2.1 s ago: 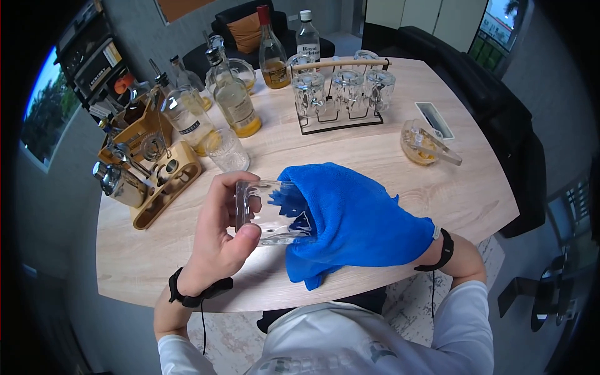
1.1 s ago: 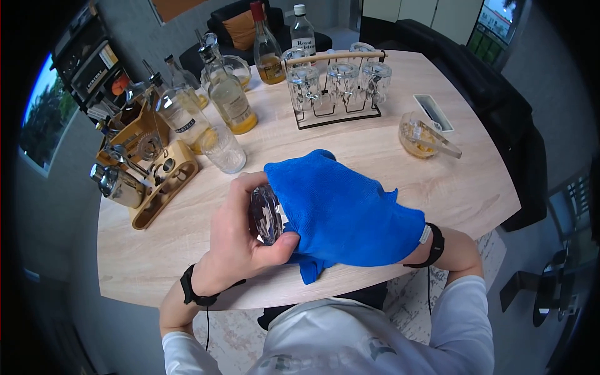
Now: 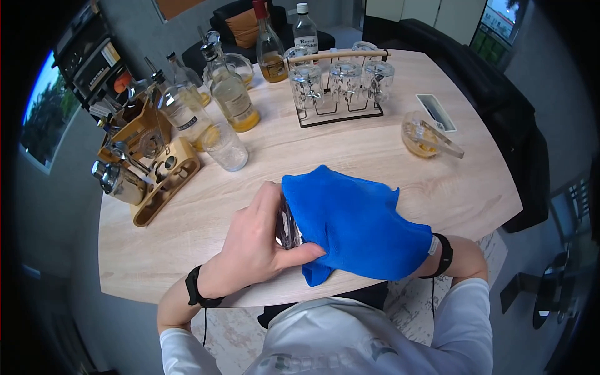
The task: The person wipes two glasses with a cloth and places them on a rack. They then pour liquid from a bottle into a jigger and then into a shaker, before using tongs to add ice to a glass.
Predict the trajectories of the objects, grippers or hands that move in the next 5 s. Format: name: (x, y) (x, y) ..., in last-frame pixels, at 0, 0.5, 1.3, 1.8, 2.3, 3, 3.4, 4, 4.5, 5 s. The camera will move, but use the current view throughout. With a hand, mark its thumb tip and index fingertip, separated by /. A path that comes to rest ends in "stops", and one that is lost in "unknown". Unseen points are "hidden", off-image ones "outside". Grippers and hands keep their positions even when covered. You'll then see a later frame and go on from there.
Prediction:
blue cloth: (354, 225) (360, 218) (340, 212) (348, 199) (351, 215) (368, 204) (421, 167) (411, 213) (420, 195) (423, 200)
clear drinking glass: (289, 223) (280, 214) (282, 216) (292, 202) (290, 221) (274, 214) (222, 115) (329, 16) (339, 35) (336, 49)
left hand: (318, 250)/(290, 191) (278, 235)/(259, 181) (242, 180)/(279, 188) (308, 242)/(262, 167) (268, 176)/(301, 204) (283, 249)/(264, 168) (156, 122)/(203, 97) (341, 11)/outside (348, 36)/(340, 17) (338, 54)/(343, 38)
right hand: (314, 253)/(303, 211) (310, 254)/(302, 187) (307, 260)/(290, 176) (298, 256)/(291, 183) (312, 262)/(293, 191) (328, 227)/(325, 160) (380, 181)/(387, 128) (381, 223)/(372, 211) (399, 194)/(396, 168) (412, 208)/(406, 180)

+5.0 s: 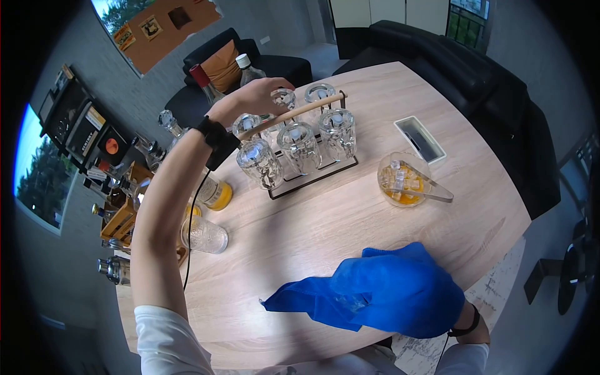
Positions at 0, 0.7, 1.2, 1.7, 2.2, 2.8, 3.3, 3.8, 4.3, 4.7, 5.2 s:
blue cloth: (389, 292) (389, 288) (394, 288) (391, 288) (394, 294) (402, 304) (406, 298) (400, 291) (406, 291) (406, 288) (292, 325)
clear drinking glass: (322, 98) (322, 98) (322, 98) (322, 98) (322, 98) (322, 98) (322, 98) (323, 98) (318, 80) (268, 56) (200, 306)
left hand: (287, 113)/(291, 88) (283, 128)/(296, 97) (270, 120)/(289, 95) (277, 127)/(292, 97) (269, 110)/(269, 102) (282, 112)/(276, 111) (303, 101)/(321, 72) (313, 115)/(333, 87) (312, 89)/(321, 64) (254, 61)/(247, 42) (194, 331)/(161, 282)
right hand: (376, 301)/(370, 273) (385, 307)/(380, 261) (381, 280)/(393, 269) (377, 299)/(379, 282) (383, 309)/(384, 284) (391, 318)/(392, 291) (395, 321)/(394, 303) (398, 287)/(382, 278) (397, 302)/(398, 280) (382, 295)/(395, 273) (261, 321)/(240, 304)

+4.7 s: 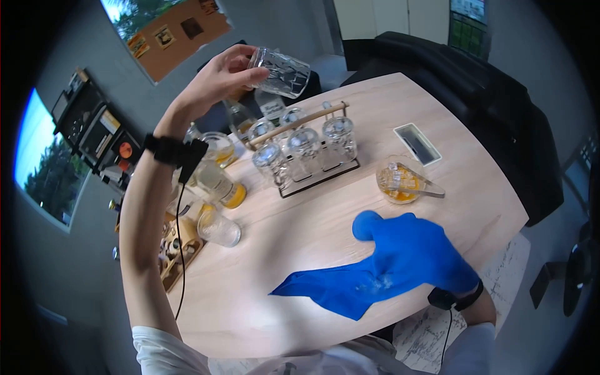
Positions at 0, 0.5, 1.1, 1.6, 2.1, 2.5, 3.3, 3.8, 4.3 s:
blue cloth: (394, 262) (294, 288) (291, 306) (267, 313) (280, 307) (276, 317) (265, 316) (283, 304) (276, 305)
clear drinking glass: (279, 73) (215, 274) (252, 298) (227, 283) (230, 285) (229, 292) (220, 291) (238, 279) (233, 276)
left hand: (269, 78)/(262, 60) (207, 295)/(183, 253) (254, 326)/(227, 281) (206, 291)/(201, 252) (209, 299)/(206, 251) (185, 308)/(192, 249) (175, 321)/(199, 244) (207, 272)/(217, 250) (180, 289)/(212, 244)
right hand: (373, 269)/(383, 248) (268, 286)/(251, 271) (275, 321)/(246, 302) (241, 324)/(221, 294) (263, 318)/(252, 304) (249, 320)/(230, 304) (248, 324)/(229, 311) (263, 309)/(249, 301) (255, 302)/(236, 278)

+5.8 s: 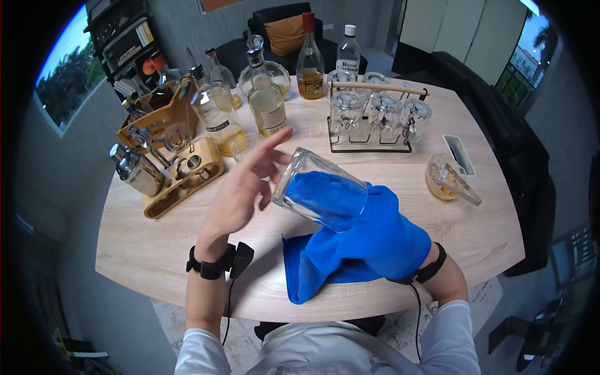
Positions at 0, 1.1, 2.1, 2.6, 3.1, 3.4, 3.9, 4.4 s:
clear drinking glass: (321, 189) (314, 202) (321, 197) (313, 199) (322, 192) (317, 197) (326, 185) (322, 198)
left hand: (275, 184)/(290, 132) (305, 203)/(300, 161) (300, 227)/(302, 140) (310, 199)/(302, 155) (277, 184)/(289, 145) (303, 195)/(298, 161) (269, 183)/(291, 150) (310, 227)/(309, 145)
right hand: (331, 242)/(322, 223) (319, 250)/(310, 222) (330, 265)/(303, 232) (324, 234)/(314, 212) (325, 242)/(310, 216) (320, 232)/(307, 209) (335, 224)/(323, 203) (328, 242)/(305, 211)

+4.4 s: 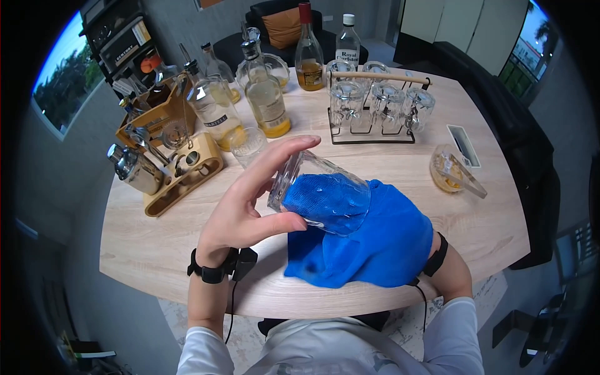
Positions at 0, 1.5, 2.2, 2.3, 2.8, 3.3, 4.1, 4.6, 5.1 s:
blue cloth: (367, 234) (366, 242) (368, 235) (373, 239) (367, 220) (371, 227) (368, 227) (367, 239) (368, 224)
clear drinking glass: (320, 193) (319, 197) (318, 196) (322, 199) (316, 190) (324, 183) (325, 179) (317, 191) (315, 194)
left hand: (307, 225)/(305, 137) (312, 231)/(306, 143) (310, 217)/(304, 149) (309, 240)/(308, 145) (309, 185)/(302, 151) (255, 171)/(287, 144) (250, 157)/(289, 143) (297, 217)/(299, 136) (306, 193)/(303, 155)
right hand: (327, 240)/(303, 207) (325, 241)/(299, 217) (323, 250)/(311, 226) (328, 257)/(313, 236) (340, 225)/(329, 198) (334, 236)/(310, 210) (331, 248)/(335, 240) (327, 244)/(316, 231) (336, 228)/(333, 217)

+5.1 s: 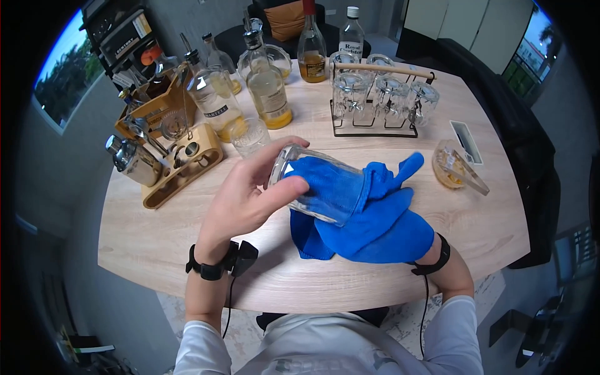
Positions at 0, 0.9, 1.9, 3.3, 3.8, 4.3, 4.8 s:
blue cloth: (370, 217) (366, 219) (374, 233) (374, 199) (375, 207) (373, 212) (364, 204)
clear drinking glass: (318, 186) (316, 183) (322, 189) (292, 168) (305, 185) (312, 190) (302, 179)
left hand: (309, 184)/(305, 145) (309, 203)/(301, 132) (319, 216)/(308, 141) (317, 176)/(290, 141) (300, 177)/(303, 148) (331, 198)/(311, 159) (292, 167)/(302, 145)
right hand: (338, 220)/(335, 209) (331, 223)/(311, 202) (333, 234)/(308, 221) (328, 195)/(333, 155) (336, 212)/(331, 172) (320, 216)/(325, 155) (328, 214)/(318, 157)

